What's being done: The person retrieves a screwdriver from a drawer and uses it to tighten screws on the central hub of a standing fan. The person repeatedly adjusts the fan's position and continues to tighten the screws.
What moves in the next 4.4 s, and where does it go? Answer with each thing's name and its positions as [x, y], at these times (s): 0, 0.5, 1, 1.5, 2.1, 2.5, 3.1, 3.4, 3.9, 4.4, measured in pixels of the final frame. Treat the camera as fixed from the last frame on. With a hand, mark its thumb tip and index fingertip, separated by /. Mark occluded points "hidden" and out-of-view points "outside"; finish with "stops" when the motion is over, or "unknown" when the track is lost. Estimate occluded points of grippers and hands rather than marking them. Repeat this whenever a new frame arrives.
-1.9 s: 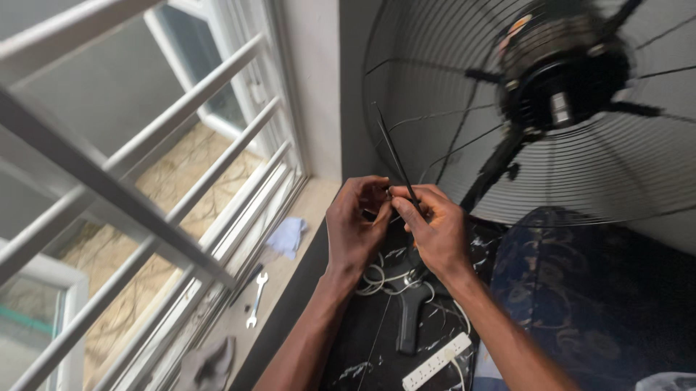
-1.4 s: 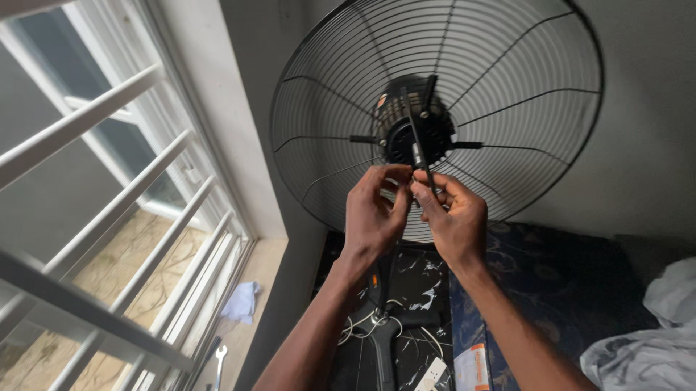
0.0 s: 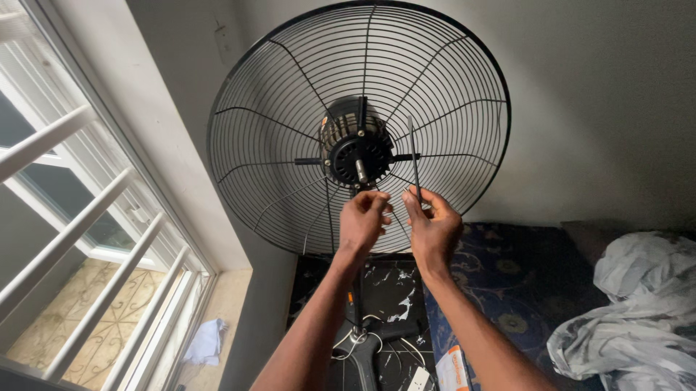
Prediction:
long screwdriver with black handle: [418, 185] [412, 174] [413, 169] [414, 170] [411, 171] [411, 170] [417, 171] [417, 173] stops
small metal screw: [406, 192] [399, 175] [396, 171] [399, 171] [395, 168] [392, 166] [394, 167] [395, 169] [395, 168] [400, 166]
left hand: [383, 195]/[387, 200] [364, 199]/[366, 196] [360, 179]/[370, 190] [365, 181]/[375, 192] stops
right hand: [405, 197]/[411, 191] [398, 178]/[406, 174] [395, 176]/[401, 174] [398, 176]/[404, 174] [395, 172]/[400, 173] [394, 169]/[397, 176] [393, 173]/[400, 173] [393, 173]/[401, 171] [395, 171]/[401, 173] [400, 168]/[394, 182]

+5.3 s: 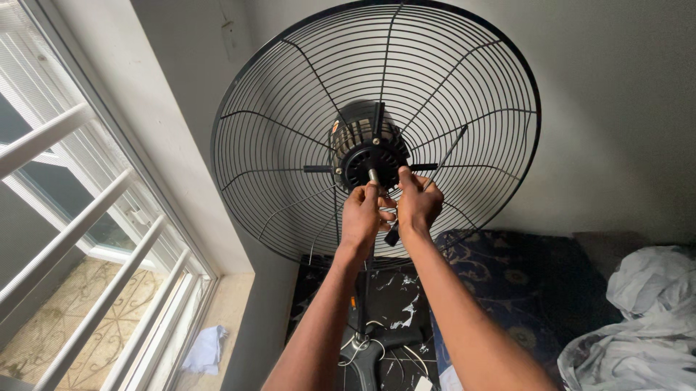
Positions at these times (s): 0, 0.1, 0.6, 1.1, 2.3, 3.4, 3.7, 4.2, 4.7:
long screwdriver with black handle: [428, 182] [426, 184] [428, 185] [439, 206] [481, 268] [472, 273] [473, 273] [476, 272] [470, 267]
small metal screw: [405, 167] [405, 168] [404, 170] [402, 212] [399, 210] [405, 209] [409, 209] [414, 208] [410, 203]
left hand: [372, 181]/[382, 192] [372, 182]/[382, 193] [374, 182]/[384, 193] [393, 213]/[402, 214] [408, 214]/[414, 209] [399, 207]/[406, 204] [403, 208]/[410, 204] [408, 208]/[414, 205] [405, 204]/[414, 200]
right hand: [403, 169]/[404, 181] [404, 170]/[403, 184] [405, 173]/[403, 181] [412, 196]/[411, 206] [475, 286]/[464, 259] [493, 298]/[493, 277] [491, 300]/[493, 280] [494, 297]/[495, 277] [490, 298]/[490, 278]

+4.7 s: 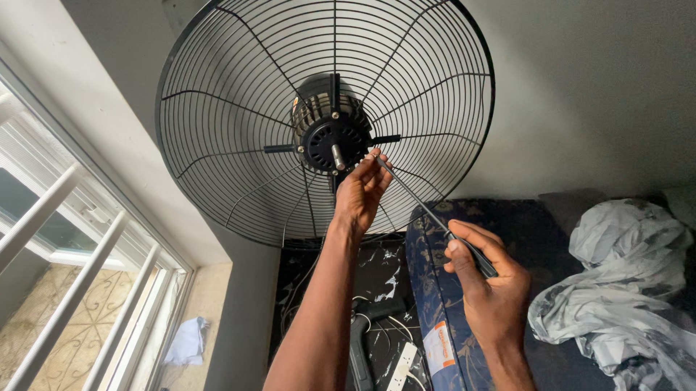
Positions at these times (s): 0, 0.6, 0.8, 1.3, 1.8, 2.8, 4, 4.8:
long screwdriver with black handle: [434, 216] [436, 219] [434, 221] [421, 223] [417, 222] [409, 217] stops
right hand: [453, 245]/[453, 226] [448, 251]/[447, 234] [445, 253]/[444, 237] [428, 254]/[439, 229] [425, 254]/[435, 231] [418, 249]/[427, 227] stops

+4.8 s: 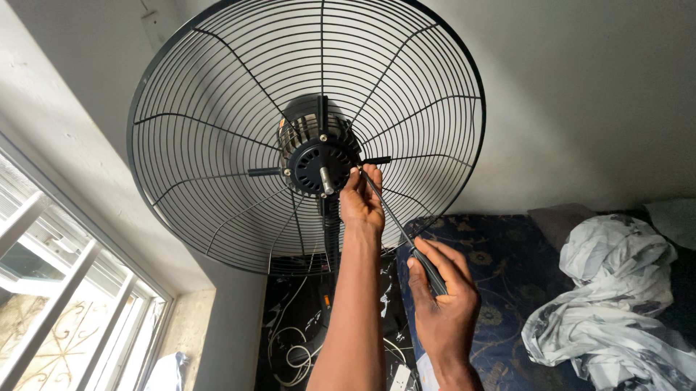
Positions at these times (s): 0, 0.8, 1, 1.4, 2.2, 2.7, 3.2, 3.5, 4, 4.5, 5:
long screwdriver with black handle: [401, 230] [402, 231] [402, 230] [402, 227] [393, 226] [397, 225] [395, 222] [392, 222] [390, 225] [389, 225] [390, 247]
left hand: [353, 170]/[360, 168] [353, 173]/[362, 169] [355, 171]/[370, 167] [355, 166]/[369, 163] [351, 168]/[364, 163] [356, 172]/[368, 167] [359, 167]/[369, 163] [359, 166]/[372, 163] [360, 165]/[370, 167] [364, 164]/[370, 168] [357, 180]/[368, 183]
right hand: [412, 263]/[419, 240] [410, 263]/[412, 241] [410, 262]/[409, 242] [410, 259]/[412, 238] [403, 261]/[398, 241] [410, 247]/[409, 233] [406, 242]/[408, 233] [415, 238]/[406, 242] [413, 242]/[397, 247] [411, 248]/[397, 250] [407, 271]/[401, 265]

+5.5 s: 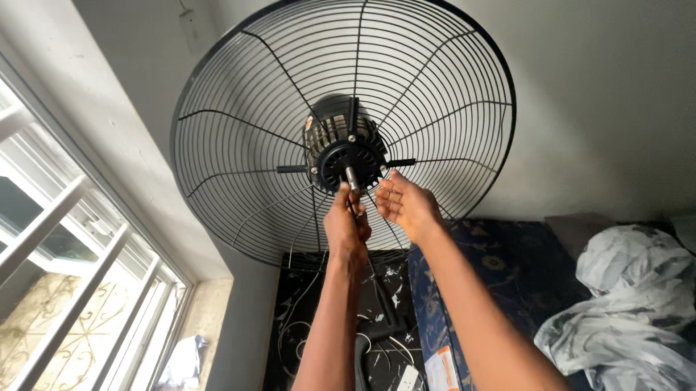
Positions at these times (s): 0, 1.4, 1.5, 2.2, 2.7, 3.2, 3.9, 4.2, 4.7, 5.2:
long screwdriver with black handle: [372, 267] [359, 258] [358, 260] [363, 257] [363, 258] [364, 261] [365, 256] [364, 251] [363, 251] [360, 242]
small metal screw: [384, 168] [383, 174] [383, 174] [388, 168] [384, 169] [383, 170] [384, 167] [382, 164] [381, 163] [381, 151]
left hand: [344, 186]/[358, 196] [352, 175]/[359, 192] [352, 175]/[358, 192] [356, 172]/[361, 188] [355, 174]/[360, 190] [355, 175]/[360, 191] [357, 171]/[360, 188] [355, 167]/[358, 184] [354, 169]/[356, 187] [353, 160]/[356, 175]
right hand: [394, 174]/[383, 186] [382, 177]/[392, 173] [384, 175]/[392, 171] [386, 173]/[394, 169] [383, 173]/[391, 169] [383, 173]/[390, 169] [384, 170]/[391, 166] [382, 166]/[389, 164] [381, 164]/[386, 165] [380, 152]/[384, 164]

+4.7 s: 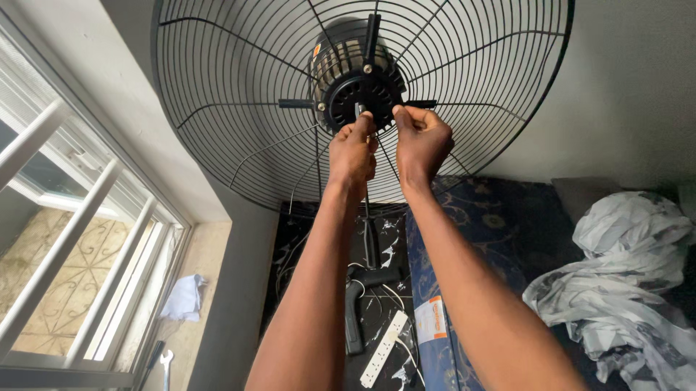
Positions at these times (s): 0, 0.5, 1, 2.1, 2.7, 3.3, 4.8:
long screwdriver with black handle: [368, 210] [365, 200] [362, 172] [360, 152] [361, 158] [364, 160] [354, 169]
small metal screw: [399, 106] [401, 92] [403, 68] [394, 67] [392, 70] [395, 74] [393, 76]
left hand: [365, 112]/[366, 134] [365, 100]/[367, 120] [365, 68]/[366, 92] [361, 65]/[363, 87] [360, 66]/[361, 88] [362, 69]/[363, 89] [363, 76]/[363, 95]
right hand: [398, 108]/[404, 111] [399, 93]/[402, 108] [401, 65]/[394, 91] [390, 70]/[400, 73] [387, 69]/[396, 83] [408, 68]/[392, 92] [395, 74]/[392, 95]

